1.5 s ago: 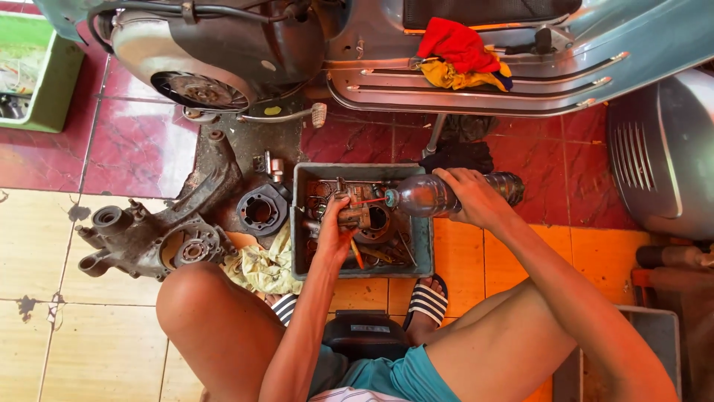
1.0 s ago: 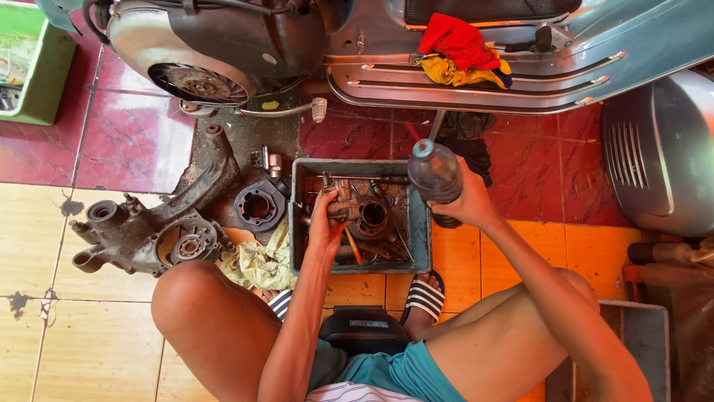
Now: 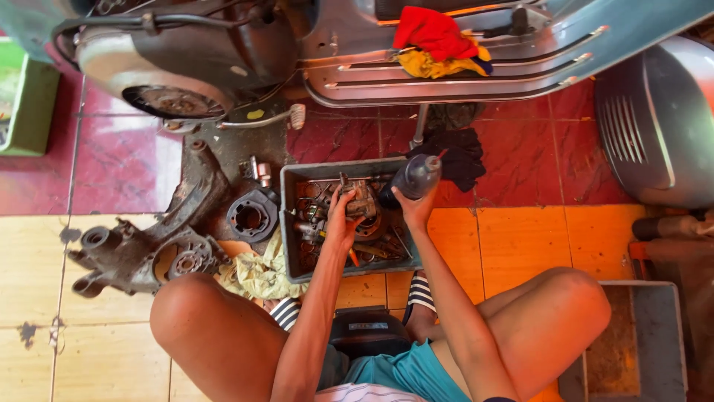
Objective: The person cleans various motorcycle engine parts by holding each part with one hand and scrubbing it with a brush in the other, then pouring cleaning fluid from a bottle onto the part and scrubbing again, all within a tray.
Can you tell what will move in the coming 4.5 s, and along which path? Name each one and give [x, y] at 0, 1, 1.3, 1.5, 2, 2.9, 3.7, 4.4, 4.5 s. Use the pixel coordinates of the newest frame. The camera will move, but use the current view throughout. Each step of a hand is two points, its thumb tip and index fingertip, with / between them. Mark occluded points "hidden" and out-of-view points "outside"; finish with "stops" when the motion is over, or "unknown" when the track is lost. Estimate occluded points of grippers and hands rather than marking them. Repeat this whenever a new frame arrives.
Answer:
clear plastic bottle with nozzle cap: [412, 181] [405, 180] [406, 173] [402, 177] [416, 169] [467, 177] [480, 170] [484, 168] [487, 168]
small metal carburetor body: [358, 202] [347, 202] [345, 206] [342, 208] [332, 208] [341, 214] [349, 215] [338, 211] [338, 213]
left hand: [355, 188]/[343, 181] [348, 189]/[330, 183] [343, 194]/[327, 187] [340, 194]/[324, 188] [324, 202]/[324, 199] [339, 203]/[338, 199] [346, 208]/[341, 197] [330, 200]/[347, 204] [330, 202]/[345, 204]
right hand: [392, 188]/[430, 170] [422, 186]/[385, 185] [425, 170]/[389, 174] [422, 174]/[394, 176] [434, 155]/[419, 157] [456, 168]/[479, 174] [460, 167]/[492, 171] [460, 170]/[503, 173] [460, 169]/[503, 173]

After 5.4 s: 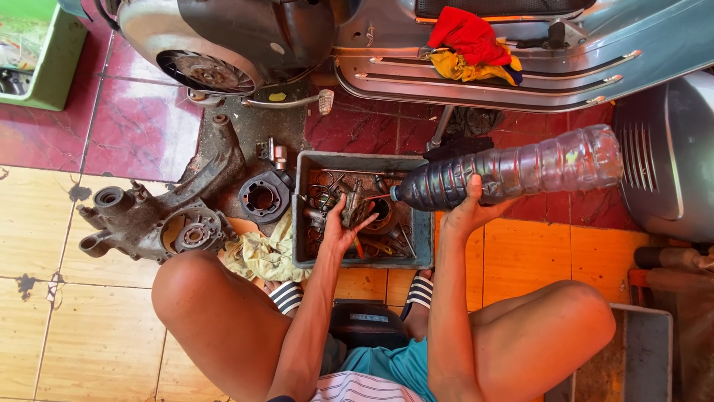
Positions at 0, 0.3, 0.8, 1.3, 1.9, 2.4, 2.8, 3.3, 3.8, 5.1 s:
clear plastic bottle with nozzle cap: [508, 171] [516, 168] [513, 168] [491, 165] [482, 166] [502, 166] [499, 177] [500, 185] [486, 180] [447, 199]
small metal carburetor body: [354, 208] [351, 209] [349, 207] [342, 204] [323, 206] [341, 202] [330, 206] [324, 205] [331, 206] [374, 196]
left hand: [342, 192]/[357, 195] [338, 193]/[352, 192] [337, 190]/[348, 190] [330, 193]/[341, 198] [313, 194]/[322, 198] [334, 195]/[338, 200] [320, 195]/[327, 197] [311, 196]/[318, 200] [337, 197]/[340, 199] [382, 188]/[385, 190]
right hand: [470, 170]/[520, 174] [472, 167]/[523, 172] [466, 171]/[519, 172] [435, 178]/[499, 168] [431, 177]/[490, 168] [444, 184]/[515, 177] [445, 178]/[504, 178] [451, 178]/[511, 190] [455, 173]/[501, 185] [471, 187]/[452, 185]

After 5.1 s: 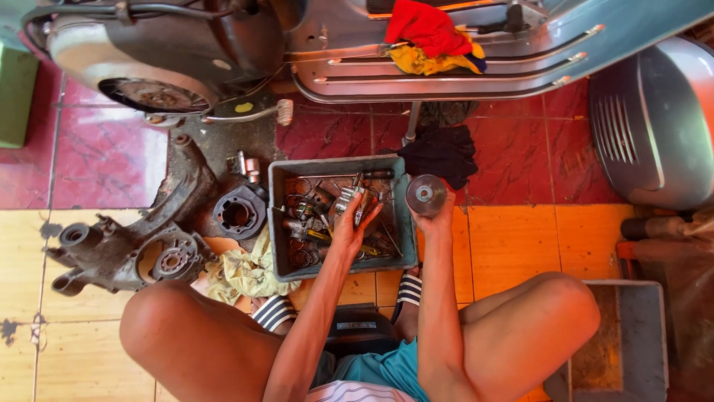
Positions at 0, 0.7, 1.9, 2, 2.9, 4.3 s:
clear plastic bottle with nozzle cap: [426, 197] [443, 189] [428, 208] stops
small metal carburetor body: [353, 203] [377, 206] [292, 226] [293, 223] [299, 190] [308, 203]
brush with yellow and orange handle: [326, 222] [326, 222] [327, 239] [330, 238] [276, 181] [191, 228]
left hand: [359, 194]/[363, 195] [377, 193]/[384, 197] [272, 214]/[288, 218] [277, 212]/[292, 216] [277, 174]/[294, 166] [275, 193]/[307, 180]
right hand: [451, 179]/[432, 180] [442, 186]/[418, 190] [336, 254]/[341, 247] [344, 244]/[345, 235] [343, 184]/[343, 166] [322, 222]/[327, 213]

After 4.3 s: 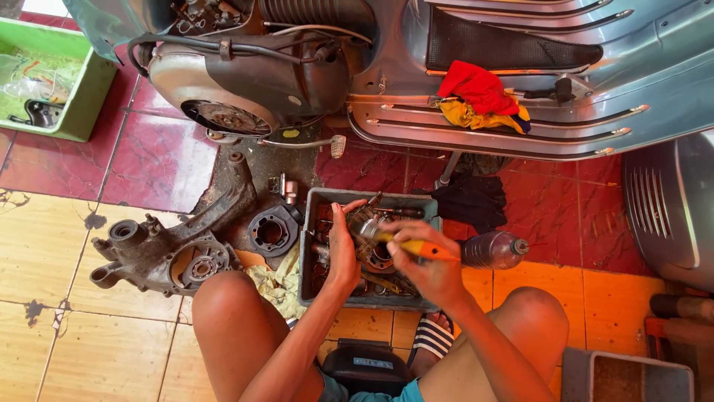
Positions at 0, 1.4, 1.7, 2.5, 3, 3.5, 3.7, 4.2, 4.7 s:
brush with yellow and orange handle: [408, 243] [397, 252] [400, 246] [408, 242] [408, 256] [398, 259] [402, 251] [386, 262] [389, 261]
left hand: [334, 208]/[362, 201] [348, 203]/[348, 208] [345, 198]/[347, 204] [343, 196]/[368, 203] [338, 198]/[359, 201] [336, 204]/[361, 209] [335, 199]/[359, 205] [334, 201]/[363, 210] [328, 199]/[363, 210]
right hand: [386, 243]/[392, 236] [379, 250]/[385, 245] [386, 251]/[391, 247] [386, 240]/[394, 235] [382, 250]/[386, 249] [377, 258]/[378, 253] [386, 250]/[385, 245] [369, 257]/[368, 251] [377, 261]/[379, 258]

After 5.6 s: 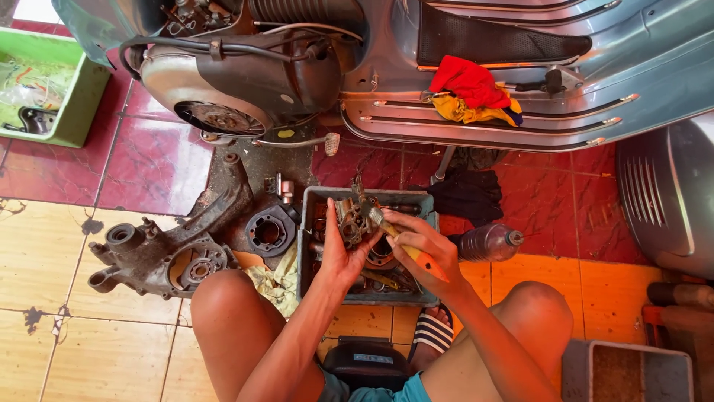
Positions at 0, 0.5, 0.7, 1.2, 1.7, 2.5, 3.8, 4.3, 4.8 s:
small metal carburetor body: [356, 219] [356, 220] [357, 215] [358, 221] [361, 227] stops
brush with yellow and orange handle: [406, 246] [403, 247] [396, 251] [407, 242] [415, 229] [418, 235] [419, 235] [419, 238] [431, 234]
left hand: [325, 194]/[358, 204] [327, 195]/[359, 205] [331, 205]/[357, 216] [341, 207]/[345, 207] [354, 201]/[358, 206] [367, 210]/[369, 217] [361, 209]/[365, 217] [361, 210]/[367, 217] [351, 208]/[359, 212]
right hand: [390, 241]/[391, 238] [387, 245]/[388, 242] [381, 254]/[383, 251] [386, 242]/[397, 237] [396, 227]/[406, 224] [399, 237]/[406, 232] [395, 240]/[404, 236] [398, 240]/[405, 236] [413, 236]/[424, 232]

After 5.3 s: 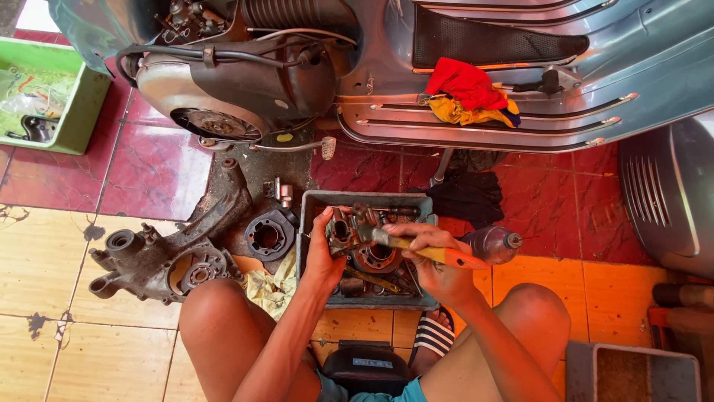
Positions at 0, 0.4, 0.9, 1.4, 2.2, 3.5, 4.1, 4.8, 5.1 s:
brush with yellow and orange handle: [422, 248] [410, 265] [398, 267] [397, 273] [372, 292] [392, 270] [387, 266] [404, 259] [413, 249]
left hand: [330, 208]/[347, 210] [321, 207]/[344, 209] [313, 209]/[342, 206] [310, 211]/[340, 209] [312, 210]/[346, 208] [315, 210]/[348, 213] [320, 211]/[344, 208] stops
right hand: [404, 246]/[413, 245] [385, 254]/[392, 259] [379, 254]/[380, 257] [381, 261]/[379, 264] [357, 284]/[351, 285] [380, 262]/[376, 263] [371, 264]/[375, 264] [386, 251]/[390, 250] [391, 242]/[401, 245]

